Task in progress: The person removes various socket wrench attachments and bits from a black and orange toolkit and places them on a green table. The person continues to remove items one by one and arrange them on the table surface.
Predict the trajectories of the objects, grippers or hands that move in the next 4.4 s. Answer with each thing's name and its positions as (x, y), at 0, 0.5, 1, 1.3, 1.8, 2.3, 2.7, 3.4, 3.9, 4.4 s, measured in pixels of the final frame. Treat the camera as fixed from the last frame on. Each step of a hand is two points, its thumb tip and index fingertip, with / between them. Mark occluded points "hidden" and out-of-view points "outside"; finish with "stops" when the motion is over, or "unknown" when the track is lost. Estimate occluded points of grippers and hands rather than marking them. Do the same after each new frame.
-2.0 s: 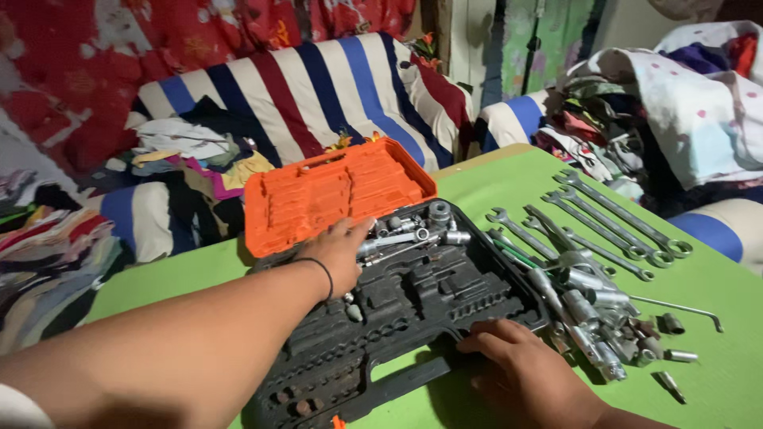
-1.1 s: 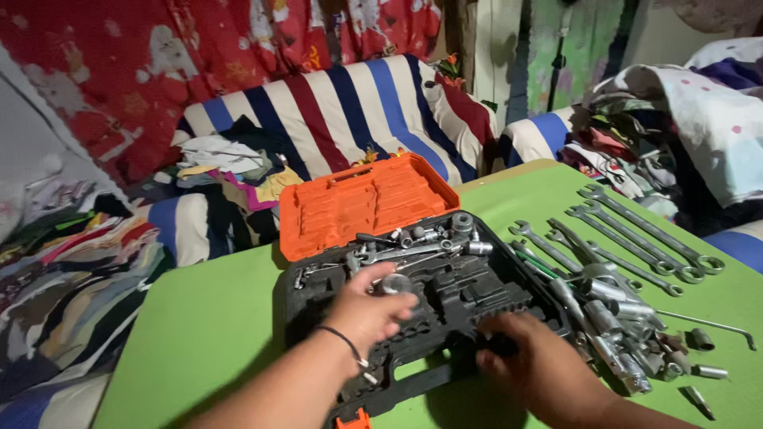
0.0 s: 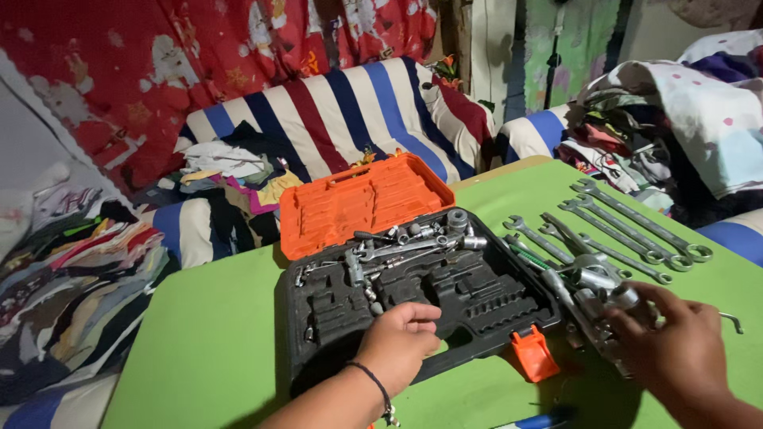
short wide steel socket: (625, 299) (627, 321) hidden hidden hidden hidden hidden hidden hidden hidden
chrome universal joint adapter: (354, 267) (354, 267) (354, 267) (354, 267) (354, 267) (342, 270) (352, 284) (415, 308) (437, 313) (450, 316)
left hand: (436, 345)/(437, 317) (418, 356)/(420, 333) (417, 359)/(419, 340) (399, 344)/(400, 328) (331, 294)/(322, 276) (361, 298)/(354, 267) (359, 302)/(356, 268) (410, 277)/(430, 290) (438, 276)/(450, 298) (456, 309)/(465, 319)
right hand: (611, 316)/(634, 290) (606, 323)/(629, 303) (607, 326)/(644, 298) (512, 323)/(532, 285) (468, 391)/(446, 350) (479, 408)/(453, 366) (452, 358)/(441, 333) (440, 310)/(436, 288) (455, 315)/(464, 320) (474, 312)/(469, 332)

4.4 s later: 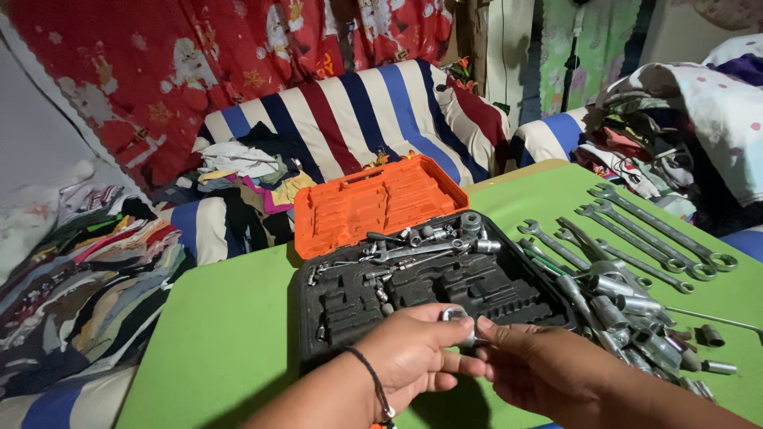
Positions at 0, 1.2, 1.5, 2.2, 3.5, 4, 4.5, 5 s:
chrome universal joint adapter: (463, 328) (650, 318) (652, 325) hidden hidden hidden hidden hidden
small combination wrench: (418, 250) (418, 250) (418, 250) (418, 263) (634, 239) hidden hidden hidden
chrome socket: (488, 247) (488, 247) (488, 247) (488, 247) (488, 247) (488, 247) (506, 247) (524, 247)
left hand: (468, 320)/(478, 330) (430, 331)/(431, 336) (410, 332)/(410, 334) (386, 280)/(385, 254) (349, 285)/(349, 276) (344, 316)/(339, 311) (353, 344)/(344, 324) (358, 336)/(348, 318)
right hand: (487, 322)/(482, 343) (684, 325)/(671, 323) (691, 337)/(690, 332) (595, 316)/(592, 291) (628, 280)/(628, 251) (556, 261)/(551, 244) (486, 282)/(488, 274) (525, 239)/(534, 266)

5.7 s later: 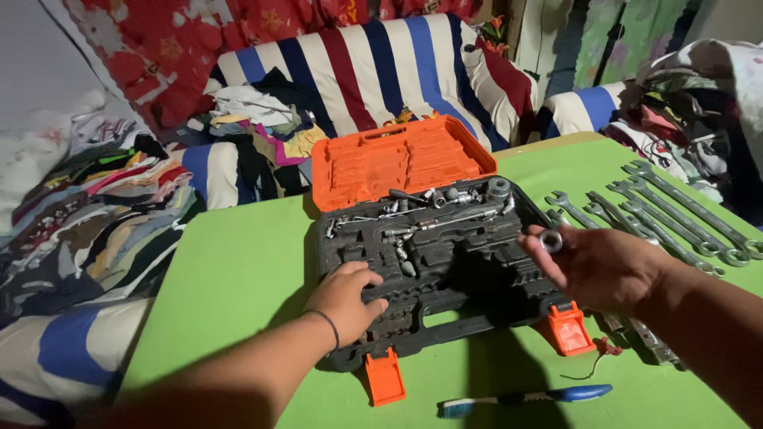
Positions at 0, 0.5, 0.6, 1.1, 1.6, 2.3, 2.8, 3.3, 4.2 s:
cone-tipped grinding bit: (408, 267) (408, 267) (408, 267) (412, 273) (435, 231) (576, 334) (606, 331) stops
small metal bit: hidden hidden hidden hidden hidden (342, 284) (344, 272) (345, 262) (494, 307)
left hand: (382, 305)/(377, 284) (398, 280)/(390, 271) (404, 278)/(396, 265) (417, 287)/(402, 273) (418, 223)/(428, 238) (455, 322)/(452, 327) (346, 292)/(344, 275) (332, 281)/(342, 268) (484, 308)/(486, 301)
right hand: (563, 226)/(544, 231) (601, 262)/(614, 260) (607, 264)/(618, 268) (629, 287)/(632, 255) (544, 263)/(549, 254) (586, 353)/(587, 356) (621, 344)/(618, 350) (647, 350)/(633, 350) (501, 311)/(492, 311)

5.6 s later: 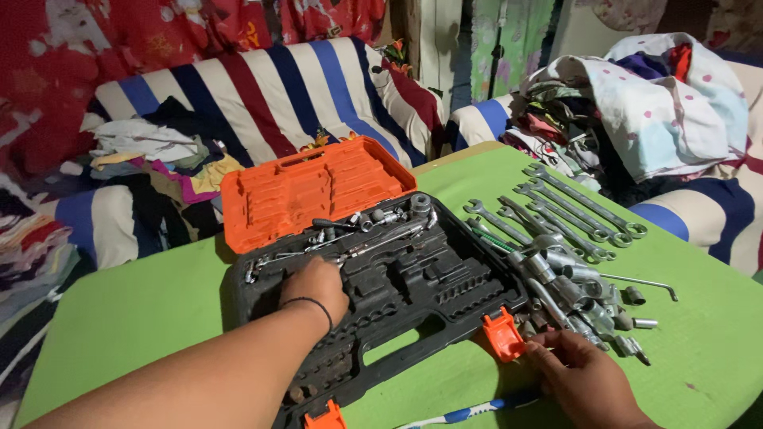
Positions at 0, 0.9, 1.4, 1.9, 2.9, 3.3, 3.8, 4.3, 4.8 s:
left hand: (337, 298)/(330, 285) (356, 326)/(336, 311) (358, 356)/(342, 333) (330, 287)/(323, 255) (315, 273)/(314, 269) (314, 277)/(299, 265) (247, 314)/(224, 332) (248, 333)/(227, 331) (259, 340)/(224, 340)
right hand: (531, 345)/(533, 348) (484, 340)/(480, 340) (528, 328)/(526, 315) (507, 346)/(491, 311) (461, 341)/(455, 318) (449, 368)/(433, 340) (423, 362)/(399, 336) (428, 368)/(405, 345) (447, 354)/(426, 350)

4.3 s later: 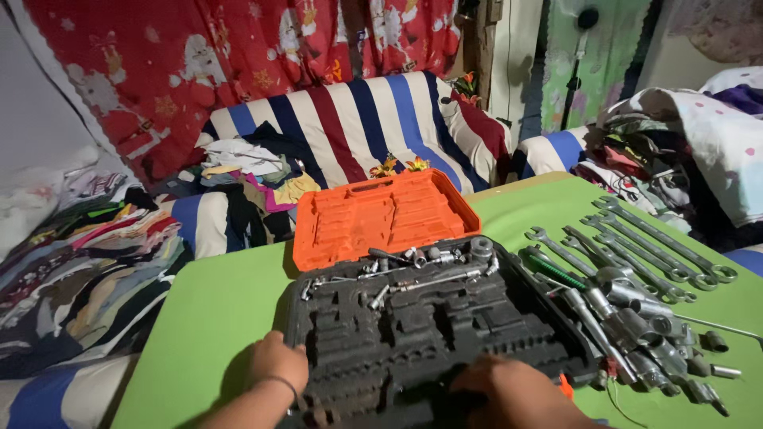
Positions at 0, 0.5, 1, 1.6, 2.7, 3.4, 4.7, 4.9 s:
black and orange tool case: (411, 298) (418, 293) (420, 289) (429, 276) (417, 288) stops
slim chrome bit socket: (379, 297) (379, 297) (379, 297) (379, 297) (379, 297) (379, 297) (464, 309) (468, 317)
blue and white toothbrush: hidden hidden hidden hidden (653, 370) (682, 340) (689, 334) (690, 333)
left hand: (301, 347)/(282, 342) (310, 356)/(279, 351) (464, 390)/(471, 356) (463, 380)/(476, 322) (449, 394)/(460, 362) (431, 354)/(417, 327) (453, 307)/(457, 301) (465, 312)/(462, 303)
right hand: (477, 417)/(454, 387) (499, 406)/(475, 396) (505, 408)/(488, 384) (521, 408)/(516, 366) (641, 409)/(617, 373) (601, 343)/(563, 306) (483, 315)/(475, 297) (480, 314)/(475, 320)

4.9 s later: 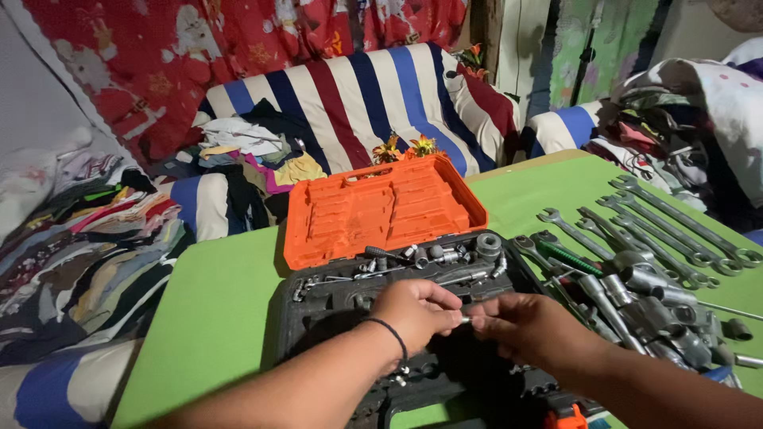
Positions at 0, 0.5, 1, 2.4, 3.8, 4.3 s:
slim chrome bit socket: (464, 318) (515, 308) (557, 320) hidden hidden hidden
chrome extension bar: (457, 279) (457, 279) (464, 273) (513, 284) (463, 307) (593, 297)
left hand: (460, 317)/(457, 307) (422, 305)/(420, 295) (434, 288)/(416, 282) (498, 304)/(511, 314) (464, 328)/(468, 333) (495, 354)/(489, 357)
right hand: (475, 320)/(471, 325) (531, 310)/(526, 321) (583, 331)/(564, 334) (523, 318)/(503, 325) (576, 351)/(563, 348) (583, 327)/(579, 338)

